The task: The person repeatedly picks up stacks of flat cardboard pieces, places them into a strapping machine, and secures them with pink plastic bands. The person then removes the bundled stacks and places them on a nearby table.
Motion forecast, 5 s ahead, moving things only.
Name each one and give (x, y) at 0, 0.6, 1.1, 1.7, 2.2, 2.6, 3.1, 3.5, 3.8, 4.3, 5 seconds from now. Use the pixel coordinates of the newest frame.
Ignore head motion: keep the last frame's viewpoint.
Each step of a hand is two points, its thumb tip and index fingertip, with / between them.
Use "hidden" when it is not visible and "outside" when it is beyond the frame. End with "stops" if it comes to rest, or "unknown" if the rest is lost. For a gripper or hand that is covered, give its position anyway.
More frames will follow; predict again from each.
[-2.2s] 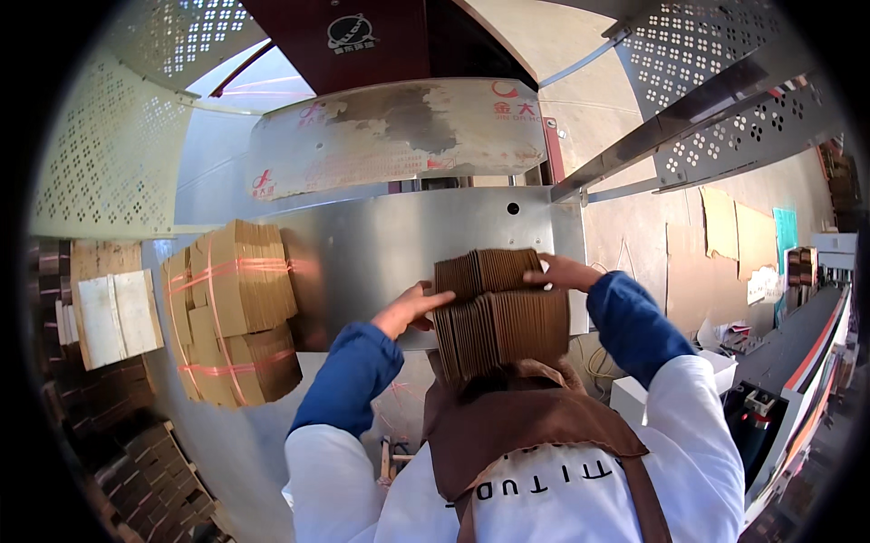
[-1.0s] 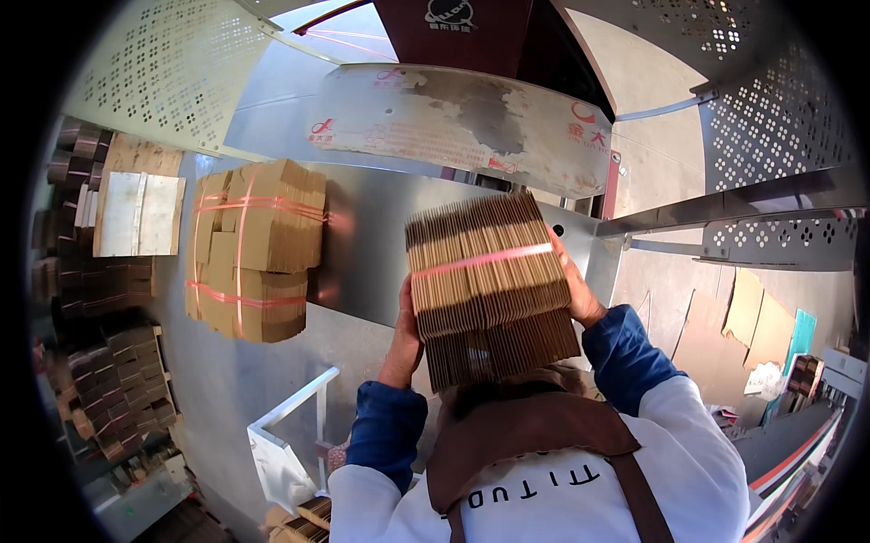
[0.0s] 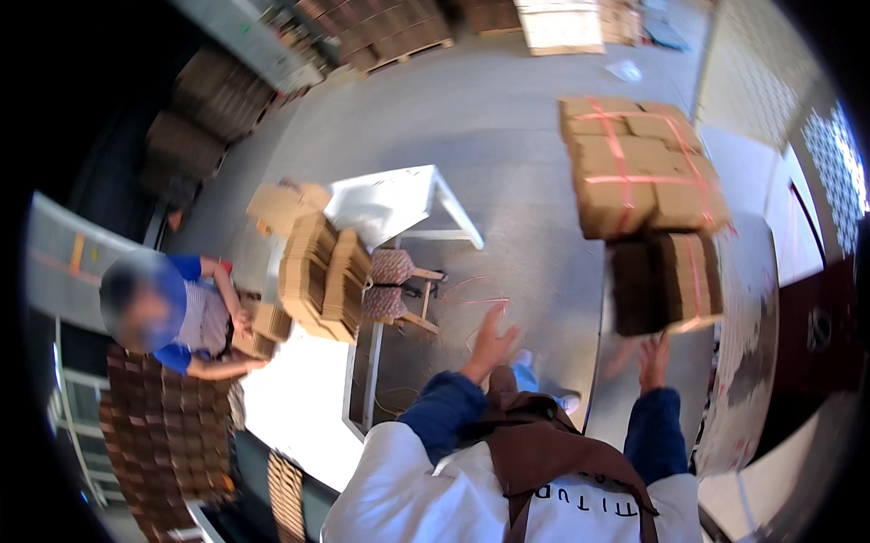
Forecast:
stack of flat brown cardboard pieces: (324, 277) (298, 268) (304, 290) (359, 269) (595, 421) (657, 441) (663, 444) (720, 451) (708, 465) (711, 464) (729, 459)
left hand: (517, 329)/(502, 305) (345, 322)/(320, 332) (354, 334)/(339, 336) (372, 341)/(363, 312) (567, 380)/(587, 361) (662, 394)/(643, 392) (642, 398)/(625, 393) (666, 414)/(690, 394) (666, 436)/(704, 412) (665, 432)/(693, 408) (690, 433)/(715, 409)
right hand: (666, 337)/(662, 335) (384, 200)/(389, 208) (328, 252)/(333, 254) (432, 267)/(438, 264) (637, 430)/(629, 420) (628, 457)/(623, 454) (643, 465)/(622, 462) (661, 477)/(686, 483) (645, 477)/(660, 493) (642, 480)/(640, 488) (658, 484)/(663, 491)

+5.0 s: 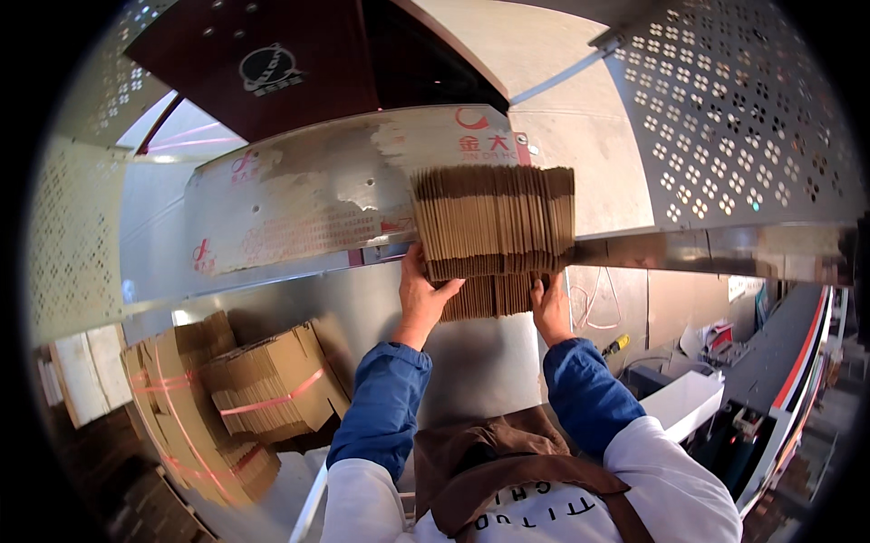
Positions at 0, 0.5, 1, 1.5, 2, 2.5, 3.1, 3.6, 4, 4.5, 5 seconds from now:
stack of flat brown cardboard pieces: (493, 238) (498, 233) (494, 231) (497, 230) (496, 231) (496, 231) (486, 334) (472, 370) (459, 357) (378, 340) (515, 320)
left hand: (459, 279)/(419, 242) (462, 282)/(428, 244) (464, 277)/(431, 239) (465, 276)/(431, 236) (464, 275)/(431, 237) (463, 276)/(430, 238) (459, 367)/(424, 333) (459, 387)/(423, 349) (423, 385)/(386, 347) (285, 337)/(299, 321) (438, 279)/(451, 285)
right hand: (538, 283)/(547, 269) (540, 283)/(546, 276) (540, 282)/(546, 267) (539, 281)/(546, 269) (538, 282)/(545, 268) (534, 284)/(542, 270) (551, 355)/(558, 334) (484, 335)/(493, 282) (518, 330)/(523, 302) (427, 298)/(437, 274) (593, 298)/(590, 295)

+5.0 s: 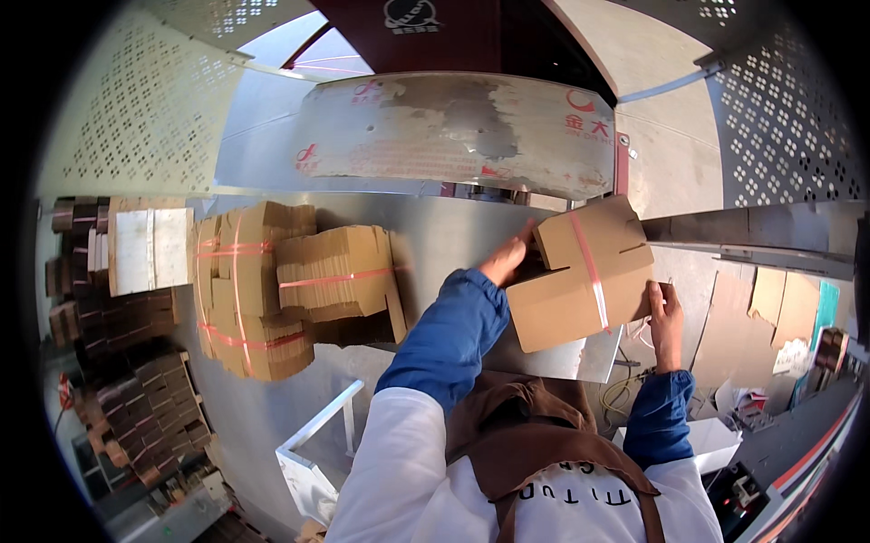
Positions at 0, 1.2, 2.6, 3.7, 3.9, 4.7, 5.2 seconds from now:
stack of flat brown cardboard pieces: (337, 281) (415, 281) (464, 277) (470, 169) (468, 173) (479, 171) (481, 170)
stack of flat brown cardboard pieces: (580, 274) (579, 257) (592, 287) (596, 202) (583, 203) stops
left hand: (523, 227)/(532, 238) (389, 343)/(411, 325) (408, 290)/(412, 273) (432, 161)/(431, 160) (423, 161)/(432, 161) (424, 167)/(431, 175) (422, 165)/(430, 175)
right hand: (653, 284)/(652, 285) (397, 322)/(376, 266) (633, 313)/(644, 294) (556, 201)/(558, 165) (548, 207)/(547, 174) (551, 214)/(550, 185) (545, 215)/(547, 185)

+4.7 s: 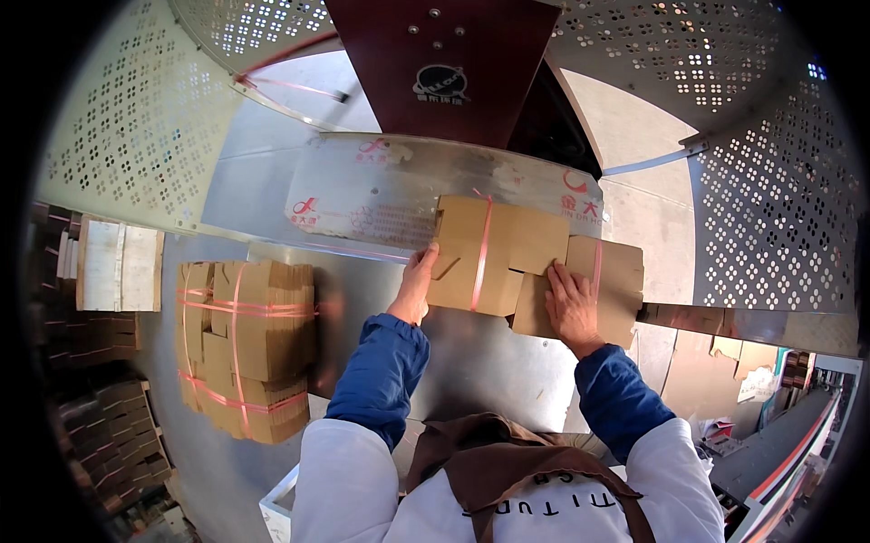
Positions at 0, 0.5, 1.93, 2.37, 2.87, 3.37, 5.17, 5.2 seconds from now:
stack of flat brown cardboard pieces: (489, 254) (493, 254) (496, 247) (493, 247) (470, 341) (437, 398) hidden hidden
stack of flat brown cardboard pieces: (587, 288) (587, 288) (583, 288) (586, 288) (570, 315) (489, 308) hidden hidden
left hand: (434, 243)/(437, 249) (432, 241)/(434, 248) (423, 241)/(428, 244) (420, 246)/(424, 248) (452, 286)/(453, 276) (391, 374)/(401, 362) (406, 536)/outside (406, 537)/outside
right hand: (551, 296)/(552, 269) (545, 295)/(549, 269) (540, 295)/(543, 270) (543, 297)/(546, 270) (565, 371)/(575, 363) (509, 359)/(510, 346) (322, 542)/(329, 535) (325, 539)/(331, 532)

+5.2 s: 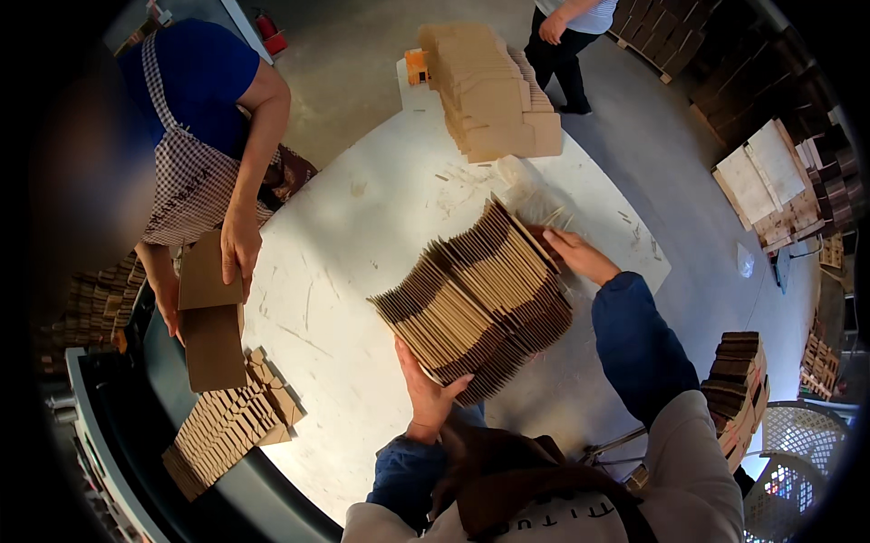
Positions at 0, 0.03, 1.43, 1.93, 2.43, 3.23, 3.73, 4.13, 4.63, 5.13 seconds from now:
stack of flat brown cardboard pieces: (473, 301) (475, 299) outside (538, 534) outside outside outside outside outside outside
left hand: (473, 377)/(402, 336) (472, 375)/(402, 332) outside/(591, 537) (581, 533)/(570, 521) outside outside outside outside outside outside
right hand: (546, 232)/(529, 234) (542, 239)/(526, 238) outside outside outside outside outside outside outside outside

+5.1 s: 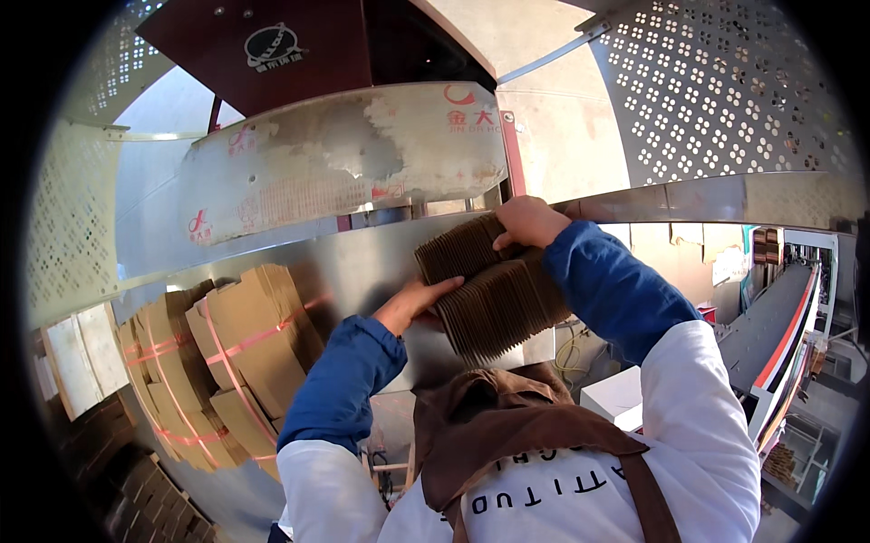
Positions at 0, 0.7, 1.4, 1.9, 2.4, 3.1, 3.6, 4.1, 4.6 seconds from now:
stack of flat brown cardboard pieces: (492, 286) (500, 284) (463, 266) (470, 262) (468, 209) (482, 207) (487, 201) stops
left hand: (463, 275)/(453, 279) (450, 284)/(442, 299) (436, 307)/(409, 261) (439, 309)/(410, 270) (433, 258)/(401, 217) (444, 253)/(411, 213) (444, 248)/(414, 207) stops
right hand: (498, 247)/(512, 226) (532, 244)/(520, 245) (531, 256)/(526, 255) (511, 303)/(522, 296) (512, 258)/(525, 250) (518, 260)/(528, 245) stops

